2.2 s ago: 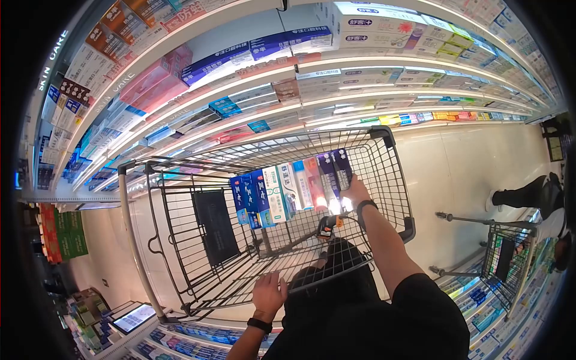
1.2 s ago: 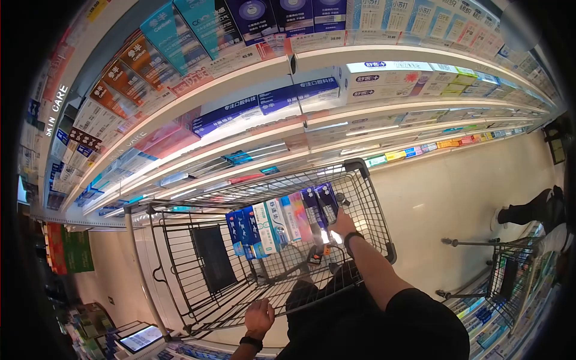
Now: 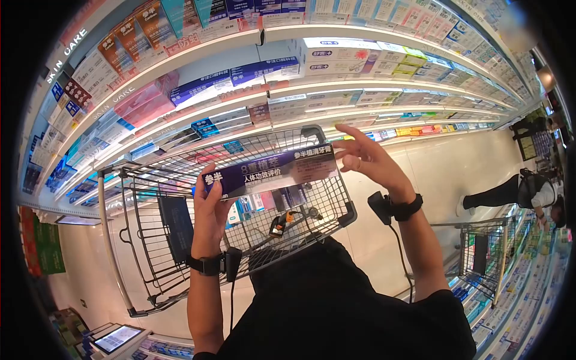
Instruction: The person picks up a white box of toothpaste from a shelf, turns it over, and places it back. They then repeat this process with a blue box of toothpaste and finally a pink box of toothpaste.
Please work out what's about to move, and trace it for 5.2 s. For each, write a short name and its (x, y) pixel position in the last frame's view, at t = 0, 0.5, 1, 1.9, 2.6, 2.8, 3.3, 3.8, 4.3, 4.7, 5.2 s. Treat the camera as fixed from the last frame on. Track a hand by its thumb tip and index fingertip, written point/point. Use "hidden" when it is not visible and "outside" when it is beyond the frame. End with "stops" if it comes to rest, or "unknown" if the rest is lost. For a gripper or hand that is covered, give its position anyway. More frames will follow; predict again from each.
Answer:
purple toothpaste box: (270, 171) (274, 154) (263, 115) (256, 74) (257, 75) (259, 76) (266, 74) stops
purple toothpaste box: (296, 194) (296, 194) (296, 194) (296, 194) (296, 194) (296, 194) (296, 194) (296, 194) (288, 169) (289, 172) (293, 172)
left hand: (218, 180)/(215, 163) (221, 160)/(224, 147) (217, 129)/(212, 116) (227, 93)/(219, 77) (232, 92)/(224, 81) (235, 91)/(228, 82) (240, 88)/(232, 84) (235, 88)/(225, 80) (246, 187)/(244, 176) (260, 209)/(258, 199) (262, 203)/(259, 191)
right hand: (342, 161)/(336, 127) (336, 151)/(326, 129) (316, 114)/(309, 92) (298, 73)/(294, 61) (296, 70)/(295, 68) (296, 73)/(296, 69) (301, 104)/(304, 90) (308, 139)/(311, 130) (288, 180)/(297, 177) (287, 188)/(297, 184) (294, 190)/(301, 187)

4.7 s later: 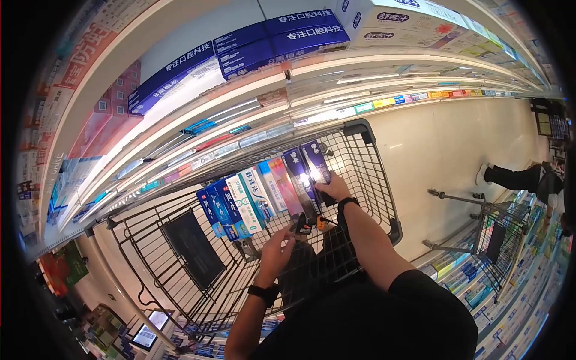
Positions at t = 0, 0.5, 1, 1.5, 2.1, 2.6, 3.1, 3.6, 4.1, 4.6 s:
purple toothpaste box: (320, 171) (325, 176) (332, 227) (331, 182) (354, 202) (345, 204) (340, 194) (313, 166) (300, 144) (292, 77)
left hand: (293, 240)/(288, 226) (297, 240)/(291, 224) (286, 236)/(280, 208) (221, 237)/(195, 178) (201, 265)/(200, 186) (253, 276)/(208, 196) (197, 234)/(205, 203) (215, 245)/(170, 177) (226, 229)/(190, 159) (229, 147)/(201, 109)
right hand: (316, 187)/(327, 176) (328, 197)/(335, 187) (362, 253)/(349, 212) (457, 180)/(419, 160) (484, 177)/(461, 145) (465, 198)/(476, 116) (449, 214)/(480, 155) (447, 185)/(421, 121) (424, 170)/(409, 93) (387, 94)/(379, 41)

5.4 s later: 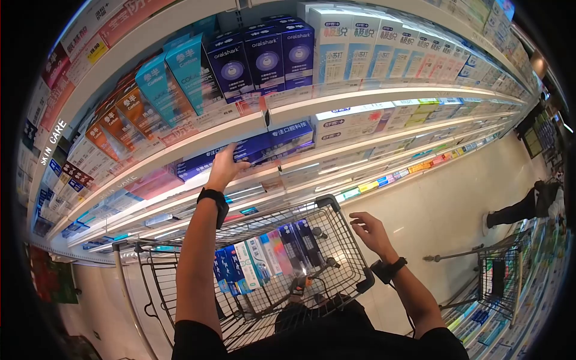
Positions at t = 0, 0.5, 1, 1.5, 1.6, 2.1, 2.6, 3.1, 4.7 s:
left hand: (248, 166)/(237, 144) (249, 164)/(240, 141) (247, 166)/(242, 137) (245, 164)/(241, 134) (246, 165)/(239, 135) (246, 166)/(229, 144) (235, 153)/(232, 140) (258, 124)/(251, 108) unknown
right hand: (353, 225)/(351, 215) (353, 227)/(351, 217) (350, 227)/(348, 218) (342, 231)/(338, 222) (330, 238)/(327, 228) (312, 170)/(317, 157) (312, 200)/(311, 191) (293, 236)/(291, 224) (298, 250)/(298, 241)

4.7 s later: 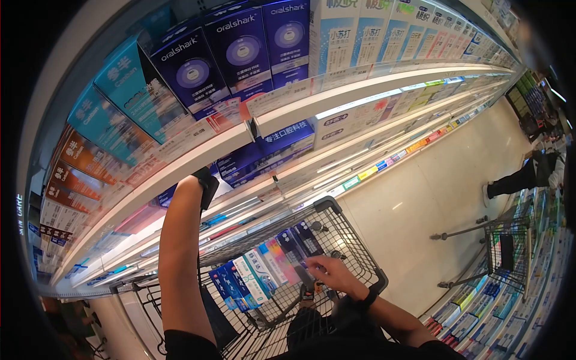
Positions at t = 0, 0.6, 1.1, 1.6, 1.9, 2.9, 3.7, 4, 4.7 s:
right hand: (310, 272)/(308, 261) (298, 286)/(295, 275) (295, 283)/(292, 272) (294, 284)/(289, 272) (295, 285)/(290, 272) (282, 185)/(286, 178) (283, 179)/(285, 174) (293, 180)/(293, 172) (321, 237)/(318, 220)

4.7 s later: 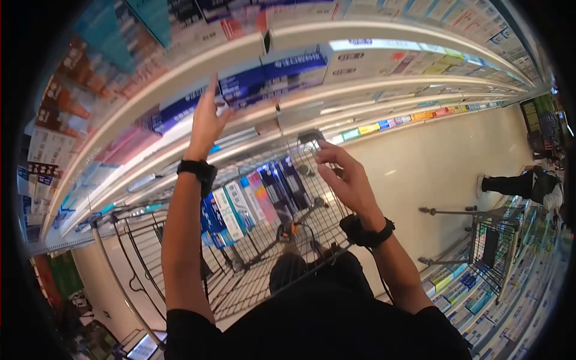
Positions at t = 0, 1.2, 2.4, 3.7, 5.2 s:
purple toothpaste box: (297, 184) (296, 186) (317, 213) (265, 66) (268, 64)
left hand: (231, 109)/(213, 74) (265, 268)/(258, 255) (281, 247)/(268, 223) (224, 91)/(210, 79) (211, 163)/(188, 130)
right hand: (322, 167)/(320, 150) (297, 198)/(308, 196) (366, 219)/(357, 176) (370, 237)/(372, 223) (345, 241)/(343, 225)

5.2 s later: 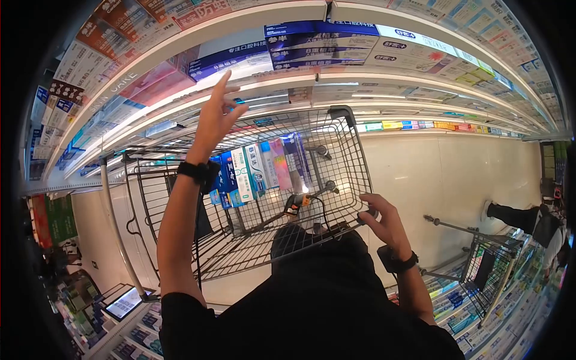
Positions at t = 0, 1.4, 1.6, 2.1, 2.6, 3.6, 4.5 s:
purple toothpaste box: (297, 163) (296, 157) (295, 155) (283, 179) (250, 241) (242, 215) (236, 224)
left hand: (247, 109)/(232, 74) (256, 268)/(249, 250) (256, 268)/(249, 249) (260, 273)/(249, 249) (170, 278)/(181, 242) (164, 266)/(188, 244) (157, 259)/(186, 245)
right hand: (361, 213)/(362, 197) (293, 184)/(308, 177) (291, 182)/(303, 180) (296, 230)/(302, 220) (272, 318)/(275, 277) (282, 254)/(279, 243) (267, 290)/(262, 258)

